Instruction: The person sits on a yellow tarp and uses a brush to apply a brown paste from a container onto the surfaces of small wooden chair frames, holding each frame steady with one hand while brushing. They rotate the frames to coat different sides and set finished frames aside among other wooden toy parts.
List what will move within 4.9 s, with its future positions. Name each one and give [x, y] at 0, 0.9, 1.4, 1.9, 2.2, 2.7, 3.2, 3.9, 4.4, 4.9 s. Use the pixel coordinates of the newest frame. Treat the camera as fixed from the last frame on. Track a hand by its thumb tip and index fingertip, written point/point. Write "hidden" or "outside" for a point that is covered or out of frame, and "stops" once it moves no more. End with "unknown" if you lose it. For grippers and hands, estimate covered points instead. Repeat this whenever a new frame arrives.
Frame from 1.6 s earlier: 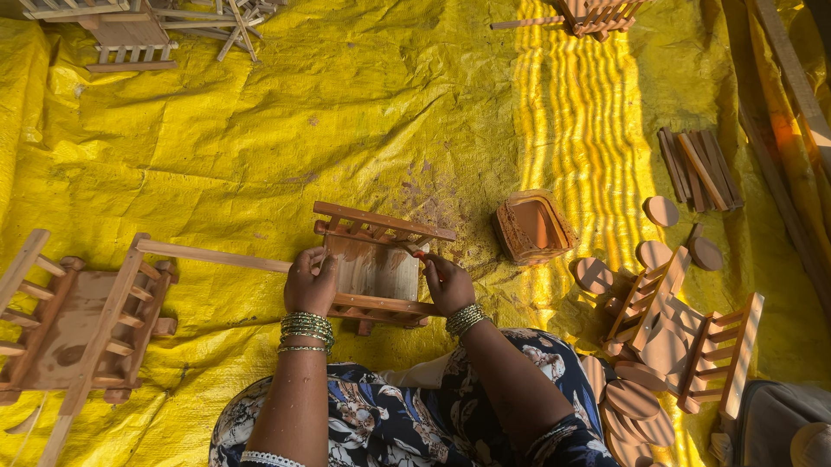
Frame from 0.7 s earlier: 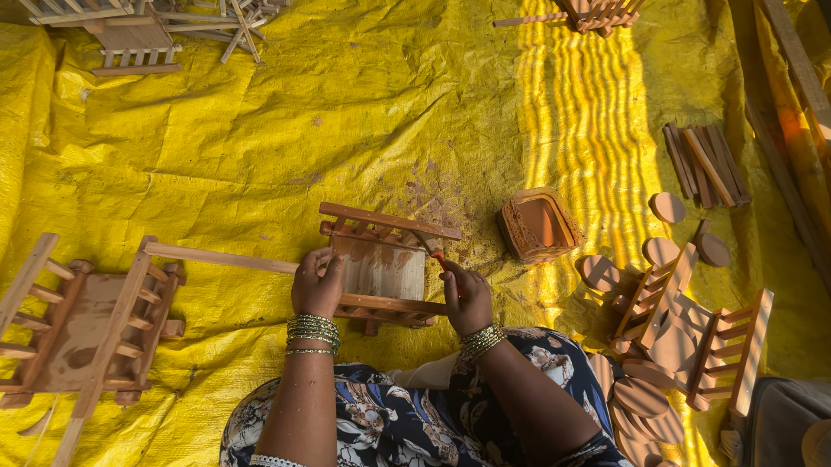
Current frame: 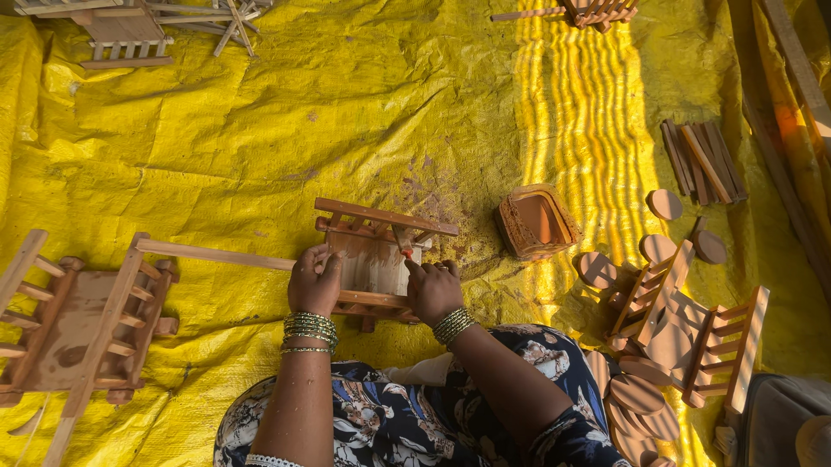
red-handled paintbrush: [406, 252] [400, 257] [417, 253] [400, 253] [401, 259] [400, 256] [404, 255] [400, 254] [431, 252] [420, 258]
right hand: [413, 279]/[411, 262] [404, 272]/[405, 267] [421, 271]/[420, 258] [409, 268]/[410, 264] [406, 269]/[403, 260] [410, 275]/[404, 259] [404, 272]/[408, 267] [400, 273]/[403, 259] [434, 272]/[432, 258] [423, 274]/[420, 260]

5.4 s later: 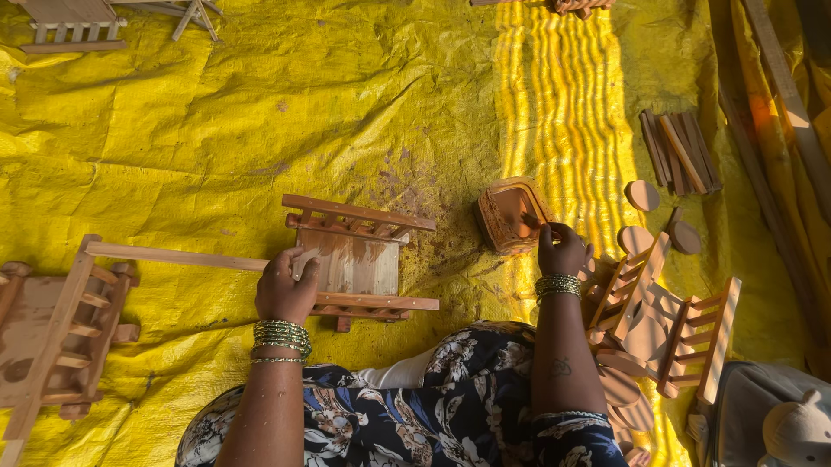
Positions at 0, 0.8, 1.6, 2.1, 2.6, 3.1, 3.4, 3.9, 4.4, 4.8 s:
red-handled paintbrush: [541, 227] [548, 243] [566, 241] [539, 255] [421, 257] [430, 251] [430, 251] [389, 270] [420, 260] [360, 239]
left hand: [316, 261]/[301, 251] [311, 259]/[294, 249] [319, 251]/[303, 243] [325, 248]/[309, 240] [330, 247]/[315, 240] [331, 251]/[315, 243] [329, 252]/[313, 244] [329, 251]/[310, 242] [342, 260]/[309, 247] [320, 242]/[300, 238]
right hand: [545, 221]/[547, 222] [570, 239]/[566, 246] [574, 251]/[579, 247] [541, 269]/[544, 260] [438, 273]/[433, 260] [440, 272]/[437, 257] [442, 272]/[437, 256] [413, 275]/[407, 270] [427, 263]/[430, 261] [371, 233]/[366, 236]

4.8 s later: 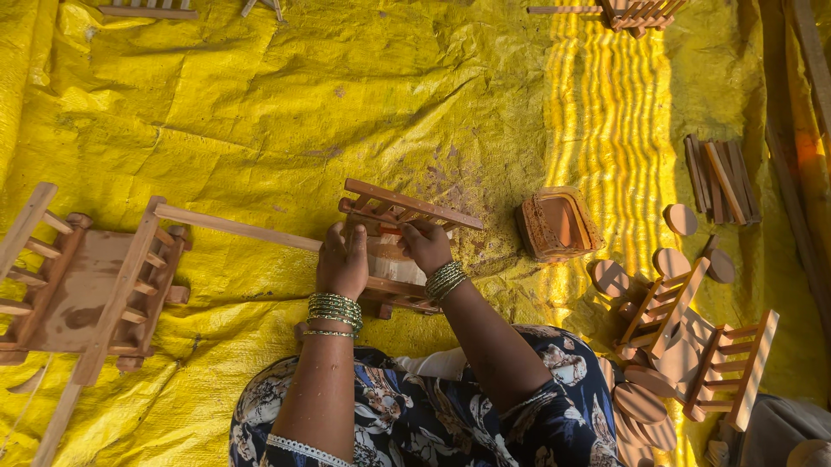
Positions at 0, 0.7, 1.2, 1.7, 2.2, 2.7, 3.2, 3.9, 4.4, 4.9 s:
red-handled paintbrush: [393, 231] [449, 249] [444, 259] [457, 249] [466, 246] [450, 245] [438, 248] [445, 251] [461, 258] [488, 244]
left hand: [361, 228]/[338, 223] [360, 232]/[340, 227] [353, 239]/[334, 233] [358, 242]/[339, 235] [362, 244]/[342, 237] [365, 244]/[342, 235] [368, 246]/[343, 237] [371, 245]/[347, 233] [373, 245]/[349, 230] [378, 250]/[357, 230]
right hand: [405, 226]/[400, 229] [452, 266]/[451, 253] [452, 275]/[449, 263] [472, 259]/[468, 252] [470, 267]/[467, 250] [454, 257]/[452, 248] [440, 267]/[437, 251] [446, 276]/[441, 265] [467, 273]/[462, 263] [488, 264]/[485, 253]

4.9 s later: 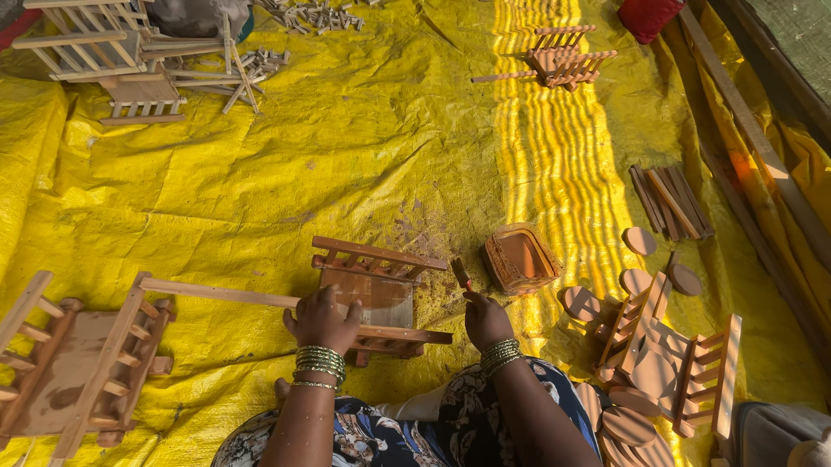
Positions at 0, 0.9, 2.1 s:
wooden toy cart frame with long pole: [367, 298] [347, 298] [340, 302]
red-handled paintbrush: [467, 285] [453, 255] [440, 292]
left hand: [359, 304]/[339, 286] [412, 348]/[383, 336] [403, 350]/[369, 325]
right hand: [470, 305]/[466, 295] [456, 273]/[454, 266] [455, 303]/[447, 299]

